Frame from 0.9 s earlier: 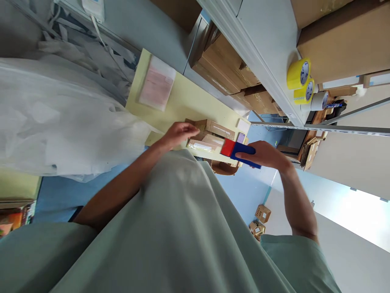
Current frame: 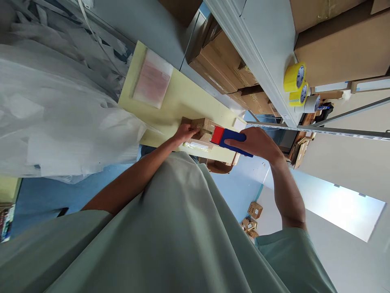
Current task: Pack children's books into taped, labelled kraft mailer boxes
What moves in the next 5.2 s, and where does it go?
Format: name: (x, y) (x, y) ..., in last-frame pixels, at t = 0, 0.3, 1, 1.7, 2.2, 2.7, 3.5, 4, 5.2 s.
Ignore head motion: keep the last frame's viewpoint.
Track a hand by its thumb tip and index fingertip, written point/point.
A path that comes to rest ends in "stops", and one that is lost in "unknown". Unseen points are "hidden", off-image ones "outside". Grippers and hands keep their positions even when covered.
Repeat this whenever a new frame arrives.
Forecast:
orange and blue tape dispenser: (232, 141) (231, 141) (229, 143) (237, 148) (231, 147) (225, 143) (241, 152) (232, 151) (237, 148)
kraft mailer box with white labels: (202, 133) (203, 132) (203, 134) (208, 137) (214, 140) (212, 138) (212, 140) (212, 140) (220, 141)
left hand: (203, 129)/(196, 133) (203, 128)/(196, 132) (204, 142)/(208, 123) (203, 140)/(206, 131) (199, 139)/(203, 130) (202, 136)/(198, 127) (206, 130)/(196, 132) (205, 130)/(197, 132) (210, 130)/(208, 119)
right hand: (224, 141)/(243, 148) (224, 140)/(242, 147) (220, 143)/(239, 151) (230, 148)/(245, 155) (228, 147)/(236, 151) (227, 144)/(226, 141) (241, 152)/(243, 155) (233, 152)/(234, 153) (237, 150)/(237, 153)

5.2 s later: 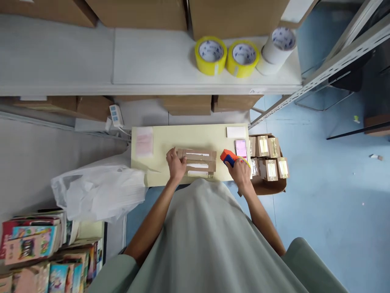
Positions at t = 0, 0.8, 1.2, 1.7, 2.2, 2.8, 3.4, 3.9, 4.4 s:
orange and blue tape dispenser: (232, 160) (150, 48) (160, 60) stops
kraft mailer box with white labels: (197, 161) (191, 167) (191, 167) (197, 161) (198, 161) (193, 142) (190, 155) (185, 148) (186, 149)
left hand: (185, 156)/(179, 147) (148, 103)/(148, 84) (165, 149)/(166, 141) (195, 162)/(183, 156) (183, 158)/(183, 164) (173, 161)/(176, 155) (169, 159)/(169, 150) (168, 154)/(160, 145) unknown
right hand: (227, 162)/(235, 164) (158, 67)/(161, 54) (181, 106)/(187, 88) (203, 158)/(221, 153) (216, 159)/(217, 157) (215, 158)/(213, 156) (208, 153)/(212, 150) (210, 149)/(211, 147) (207, 151)/(208, 156)

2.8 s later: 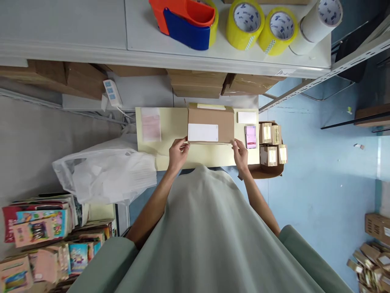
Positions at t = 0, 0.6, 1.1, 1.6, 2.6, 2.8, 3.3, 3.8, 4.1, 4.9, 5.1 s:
kraft mailer box with white labels: (210, 125) (203, 138) (201, 130) (200, 132) (199, 135) (201, 134) (201, 132) stops
left hand: (188, 144)/(190, 138) (181, 142)/(179, 133) (183, 136)/(173, 127) unknown
right hand: (234, 142)/(229, 139) (222, 136)/(224, 134) (229, 132)/(226, 131) (224, 135)/(221, 140) (215, 140)/(224, 131) (226, 139)/(229, 134) (218, 142)/(221, 135) (222, 136)/(225, 132) (220, 137)/(222, 136) (220, 139)/(222, 140) (224, 133)/(224, 133)

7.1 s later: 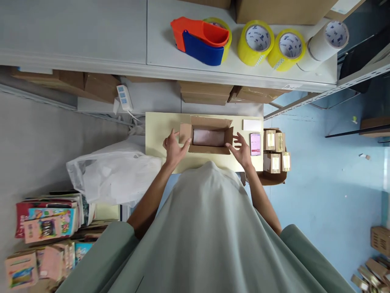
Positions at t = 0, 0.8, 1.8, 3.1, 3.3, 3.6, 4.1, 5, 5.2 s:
kraft mailer box with white labels: (209, 135) (209, 135) (209, 145) (210, 151) (210, 152) (210, 152) (209, 151) (210, 147) (209, 144)
left hand: (189, 139)/(175, 126) (201, 138)/(191, 119) (191, 143)/(191, 141) (192, 150)/(192, 146) (192, 150)/(192, 146) (192, 151)/(193, 147) (192, 150)/(192, 147) (193, 146)/(193, 144) (192, 145)/(193, 142)
right hand: (226, 144)/(235, 131) (225, 138)/(226, 135) (229, 143)/(230, 143) (226, 151)/(227, 150) (226, 152)/(228, 150) (227, 153)/(228, 150) (224, 152)/(227, 151) (225, 145)/(227, 146) (225, 145)/(227, 146)

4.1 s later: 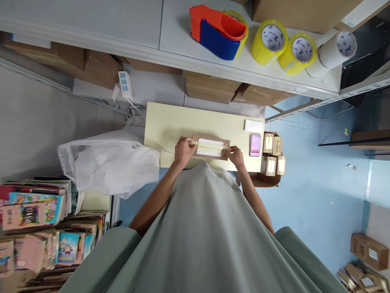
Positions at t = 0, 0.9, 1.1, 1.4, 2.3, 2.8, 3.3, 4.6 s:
orange and blue tape dispenser: (219, 33) (219, 33) (219, 33) (219, 33) (215, 36) (199, 118) (185, 139) (192, 138)
kraft mailer box with white labels: (210, 147) (211, 143) (211, 140) (209, 140) (197, 141) (197, 141) hidden (209, 140)
left hand: (193, 145)/(193, 141) (195, 141)/(195, 138) (194, 139)/(195, 137) (192, 138)/(195, 135) (152, 106)/(163, 95) (147, 117)/(153, 103) (161, 132)/(167, 136) (195, 135)/(195, 139)
right hand: (224, 149)/(228, 149) (226, 143)/(228, 143) (226, 142)/(228, 144) (225, 141)/(227, 137) (208, 53)/(224, 39) (193, 134)/(206, 119) (190, 151)/(202, 134) (183, 138)/(205, 140)

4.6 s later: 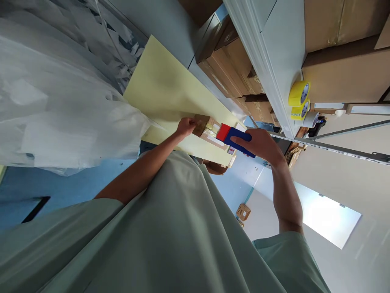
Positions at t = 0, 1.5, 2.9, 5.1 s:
orange and blue tape dispenser: (235, 139) (239, 148) (243, 152) hidden
kraft mailer box with white labels: (212, 132) (217, 139) (209, 136) (202, 126)
left hand: (202, 122)/(199, 125) (203, 139)/(210, 130) (212, 130)/(199, 129) (186, 130)/(183, 127)
right hand: (229, 136)/(244, 146) (234, 148)/(243, 153) (243, 153)/(244, 155) unknown

